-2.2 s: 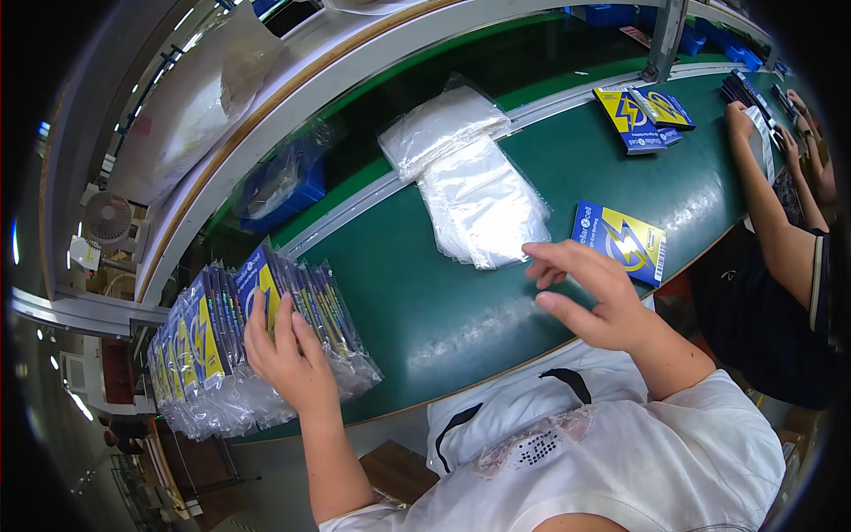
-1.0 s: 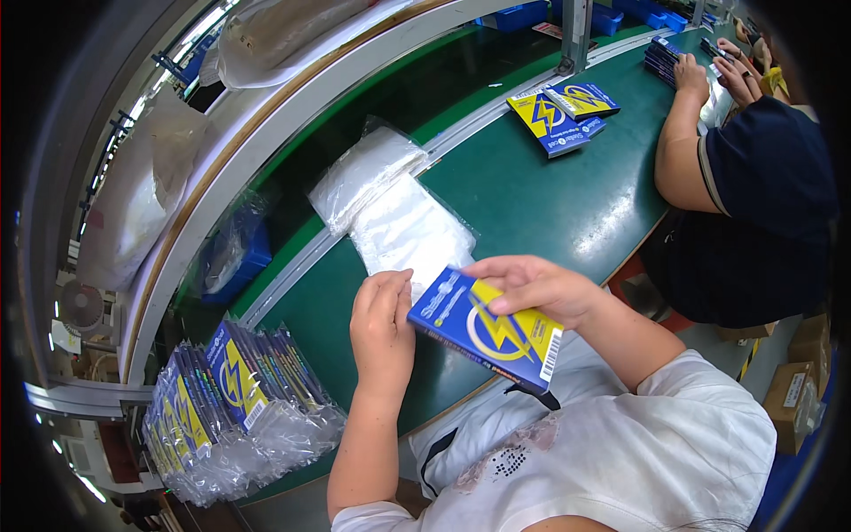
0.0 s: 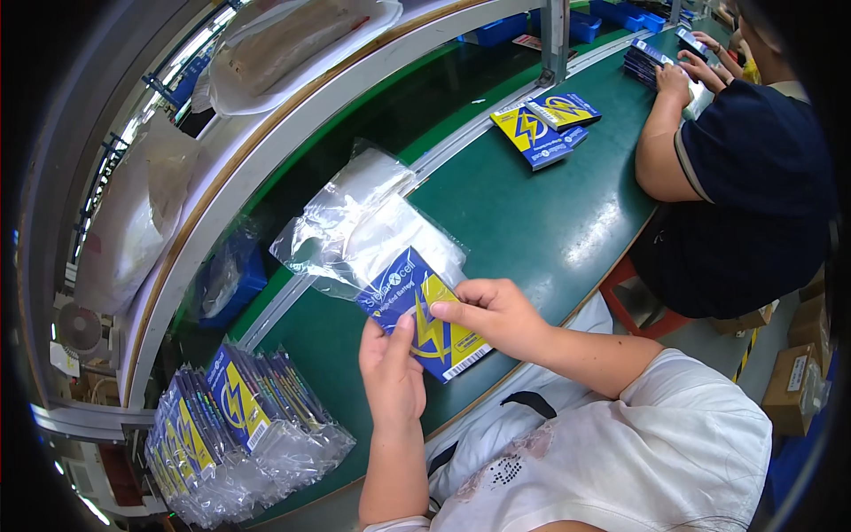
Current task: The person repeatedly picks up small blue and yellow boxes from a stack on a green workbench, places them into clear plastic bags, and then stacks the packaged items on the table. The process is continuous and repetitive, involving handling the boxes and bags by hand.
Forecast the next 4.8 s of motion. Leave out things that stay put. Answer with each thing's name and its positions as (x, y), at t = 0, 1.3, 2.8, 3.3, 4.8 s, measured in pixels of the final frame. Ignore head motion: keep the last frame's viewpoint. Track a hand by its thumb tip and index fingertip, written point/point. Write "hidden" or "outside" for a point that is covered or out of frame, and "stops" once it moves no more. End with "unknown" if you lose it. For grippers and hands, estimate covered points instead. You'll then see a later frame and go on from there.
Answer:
blue and yellow battery box: (428, 315) (244, 400) (241, 412) stops
blue and yellow battery box: (531, 136) (534, 136) (517, 152) (508, 174) (448, 298)
clear plastic bag: (348, 263) (262, 411) (250, 424) stops
left hand: (397, 317)/(396, 295) (266, 424)/(228, 400) (428, 377)/(417, 361) (418, 342)/(407, 320) (416, 322)/(404, 307)
right hand: (437, 316)/(440, 315) (574, 143)/(534, 103) (522, 134)/(561, 139) (506, 201)/(503, 140) (456, 284)/(465, 284)

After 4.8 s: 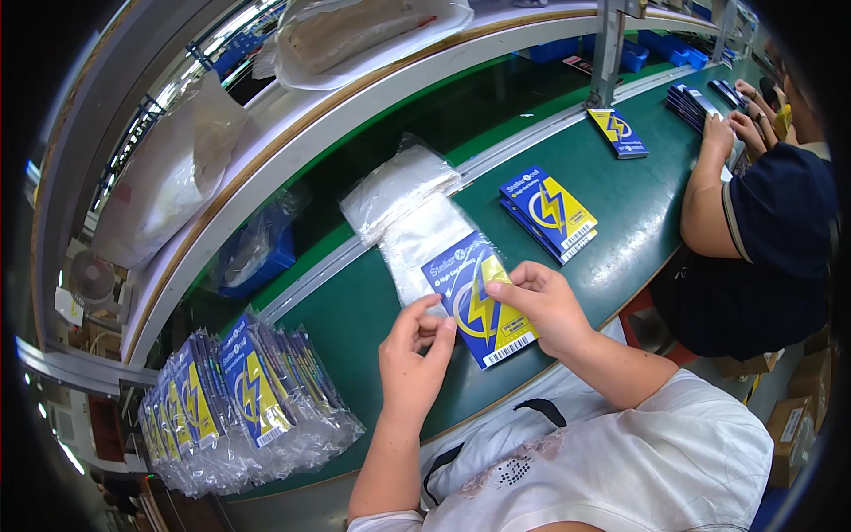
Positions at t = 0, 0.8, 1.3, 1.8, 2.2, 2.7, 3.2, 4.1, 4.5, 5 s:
blue and yellow battery box: (480, 299) (532, 331) (247, 365) (234, 356) (232, 353) (235, 360) stops
blue and yellow battery box: (551, 210) (551, 210) (551, 210) (551, 210) (551, 210) (538, 209) (525, 304) (463, 315) (443, 285) (485, 322)
clear plastic bag: (436, 259) (538, 332) (249, 370) (240, 368) (237, 368) (241, 375) stops
clear plastic bag: hidden (438, 263) (438, 263) (438, 263) (438, 263) (441, 258) (439, 258) (434, 263) (411, 258) (478, 332)
left hand: (446, 319)/(436, 303) (483, 320)/(512, 299) (268, 399)/(229, 365) (275, 357)/(243, 348) (274, 381)/(230, 355) (445, 325)/(453, 309) (439, 304)/(438, 290) (427, 318)/(412, 296) (455, 340)/(456, 311) (458, 363)/(458, 316)
right hand: (491, 287)/(498, 289) (560, 311)/(550, 303) (479, 395)/(452, 354) (480, 377)/(462, 354) (526, 279)/(518, 258) (537, 237)/(548, 184) (537, 281)/(515, 269) (483, 307)/(486, 312) (483, 328)/(473, 255) (471, 460)/(439, 452)

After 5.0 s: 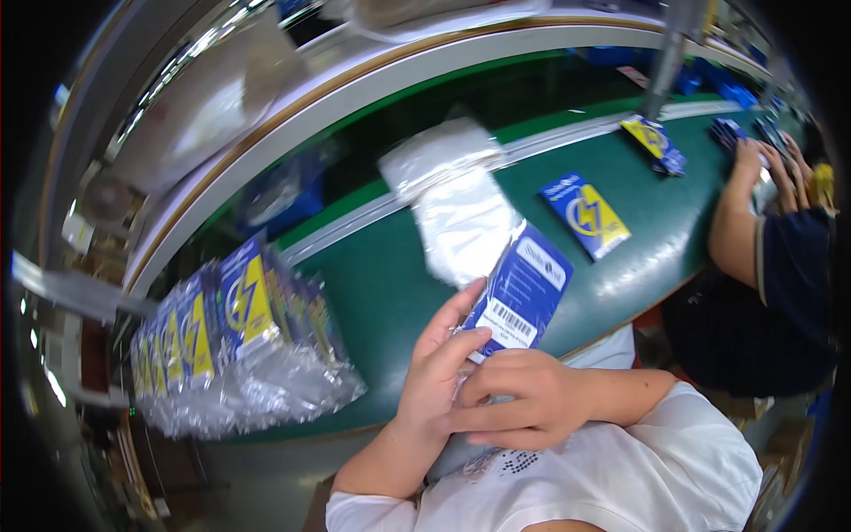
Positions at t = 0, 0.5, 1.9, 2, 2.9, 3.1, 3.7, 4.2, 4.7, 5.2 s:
blue and yellow battery box: (519, 295) (241, 298) (243, 301) (243, 301) (243, 301) (243, 301) (243, 301) (243, 301) (243, 301) hidden
blue and yellow battery box: (585, 215) (585, 215) (572, 221) (581, 227) (526, 316) (515, 318) (508, 317) (469, 297) (529, 314) (234, 297)
clear plastic bag: (512, 303) (248, 314) (247, 318) (247, 318) (247, 318) (247, 318) (247, 318) (247, 318) (247, 318) hidden
clear plastic bag: (465, 229) (465, 229) (465, 229) (477, 228) (474, 229) (474, 231) (480, 240) (449, 274) (524, 314) (240, 312)
left hand: (485, 333)/(488, 287) (275, 310)/(250, 289) (473, 308)/(484, 287) (464, 296)/(478, 278) (453, 284)/(457, 274) (454, 288)/(453, 278) (465, 314)/(463, 305) (450, 315)/(459, 286) (485, 335)/(503, 307) (270, 313)/(242, 292)
right hand: (481, 435)/(454, 421) (512, 344)/(501, 325) (562, 245)/(581, 198) (565, 253)/(593, 207) (532, 297)/(512, 270) (523, 300)/(516, 267) (520, 303)/(522, 290) (507, 343)/(505, 261) (491, 429)/(466, 421) (525, 348)/(511, 334)

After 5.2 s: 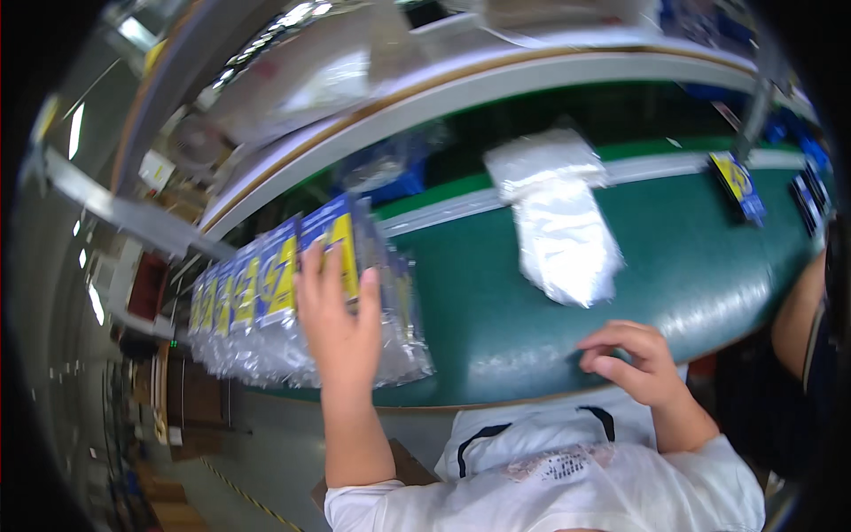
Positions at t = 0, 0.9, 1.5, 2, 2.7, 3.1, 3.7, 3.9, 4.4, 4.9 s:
blue and yellow battery box: (737, 186) (745, 190) (713, 236) (695, 255) (704, 227) (623, 330) (590, 338) (592, 316) (575, 299) (625, 317)
clear plastic bag: (568, 243) (568, 243) (568, 243) (568, 243) (569, 238) (565, 238) (565, 238) (571, 247) (562, 275) (619, 322)
left hand: (363, 276)/(338, 250) (548, 326)/(543, 295) (538, 334)/(531, 306) (533, 328)/(530, 307) (546, 299)/(561, 287) (549, 291)/(558, 272) (544, 289)/(549, 279) (559, 309)/(562, 284) (557, 296)/(562, 273) (591, 325)/(613, 304)
right hand: (597, 363)/(588, 347) (736, 191)/(746, 177) (706, 184)/(728, 175) (716, 259)/(740, 223) (687, 254)/(728, 217) (647, 305)/(630, 300) (607, 318)/(596, 285) (606, 305)/(611, 306) (587, 367)/(614, 264) (564, 403)/(552, 376)

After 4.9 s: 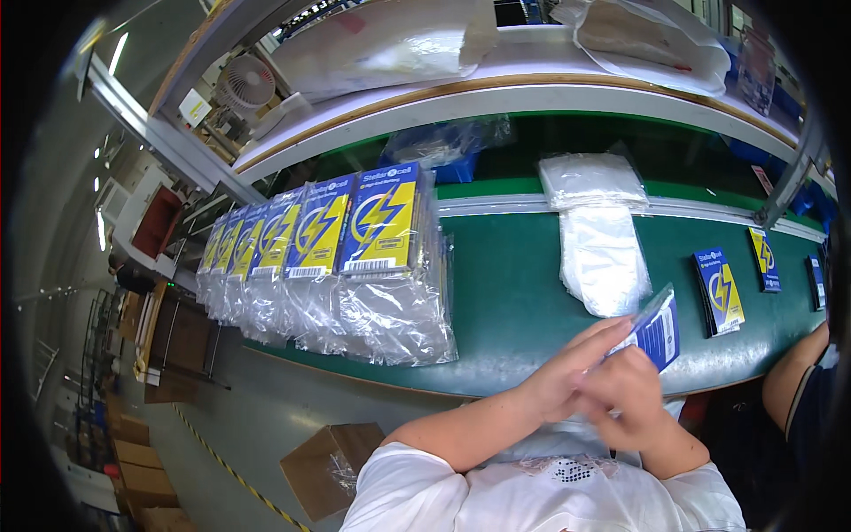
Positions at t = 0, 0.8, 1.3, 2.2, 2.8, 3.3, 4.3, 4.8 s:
blue and yellow battery box: (646, 336) (372, 214) (358, 223) (348, 231) (365, 228) (366, 223) (367, 229) (368, 219)
clear plastic bag: (640, 340) (371, 232) (357, 242) (347, 247) (361, 247) (367, 243) (367, 250) (368, 242)
left hand: (620, 336)/(637, 323) (415, 247)/(368, 196) (342, 361)/(396, 354) (330, 289)/(386, 276) (344, 399)/(293, 361) (361, 288)/(304, 273) (382, 309)/(322, 279) (382, 293)/(322, 267)
right hand: (582, 407)/(578, 377) (576, 380)/(573, 337) (450, 159)/(435, 181) (379, 149)/(390, 210) (437, 235)/(455, 188) (405, 224)/(418, 191) (408, 237)/(426, 184) (415, 220)/(435, 182)

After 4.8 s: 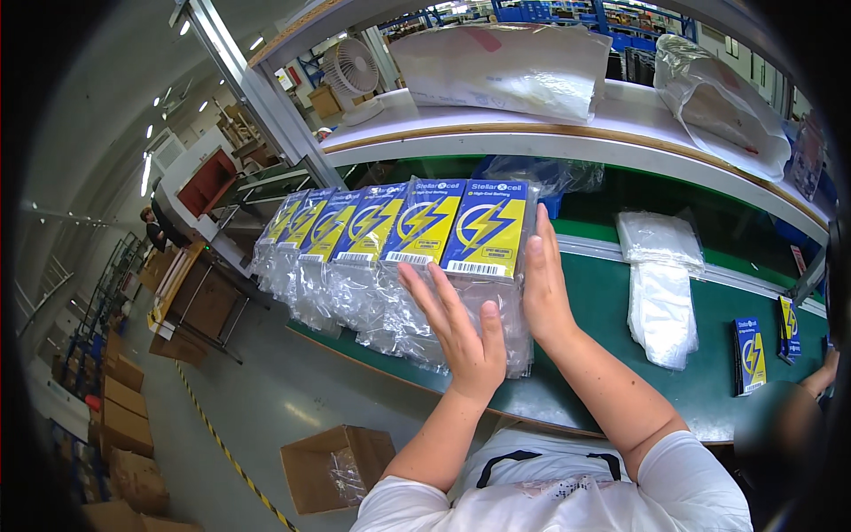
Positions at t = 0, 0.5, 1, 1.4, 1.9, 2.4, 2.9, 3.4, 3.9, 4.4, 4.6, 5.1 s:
blue and yellow battery box: (751, 355) (751, 355) (751, 355) (742, 347) (754, 372) (656, 384) (660, 381) (651, 350) (749, 313) (600, 277) (569, 304) (586, 301)
clear plastic bag: (662, 314) (662, 314) (662, 314) (664, 312) (672, 314) (665, 307) (670, 307) (652, 296) (719, 327) (593, 285) (562, 312) (580, 312)
stack of bagged battery boxes: (488, 279) (528, 251) stops
left hand: (488, 304)/(431, 264) (492, 405)/(442, 345) (602, 398)/(606, 367) (629, 360)/(649, 346) (646, 327)/(648, 309) (623, 336)/(628, 327) (624, 334)/(630, 322) (637, 338)/(633, 320) (652, 372)/(657, 374) (585, 315)/(580, 273) (566, 343)/(559, 297) (631, 353)/(650, 344)
right hand: (529, 242)/(541, 211) (558, 282)/(526, 297) (621, 351)/(598, 347) (722, 366)/(756, 340) (756, 363)/(744, 344) (662, 373)/(638, 337) (664, 369)/(661, 341) (648, 366)/(648, 373) (716, 357)/(723, 337) (660, 368)/(672, 340) (733, 336)/(745, 325) (726, 352)/(749, 342)

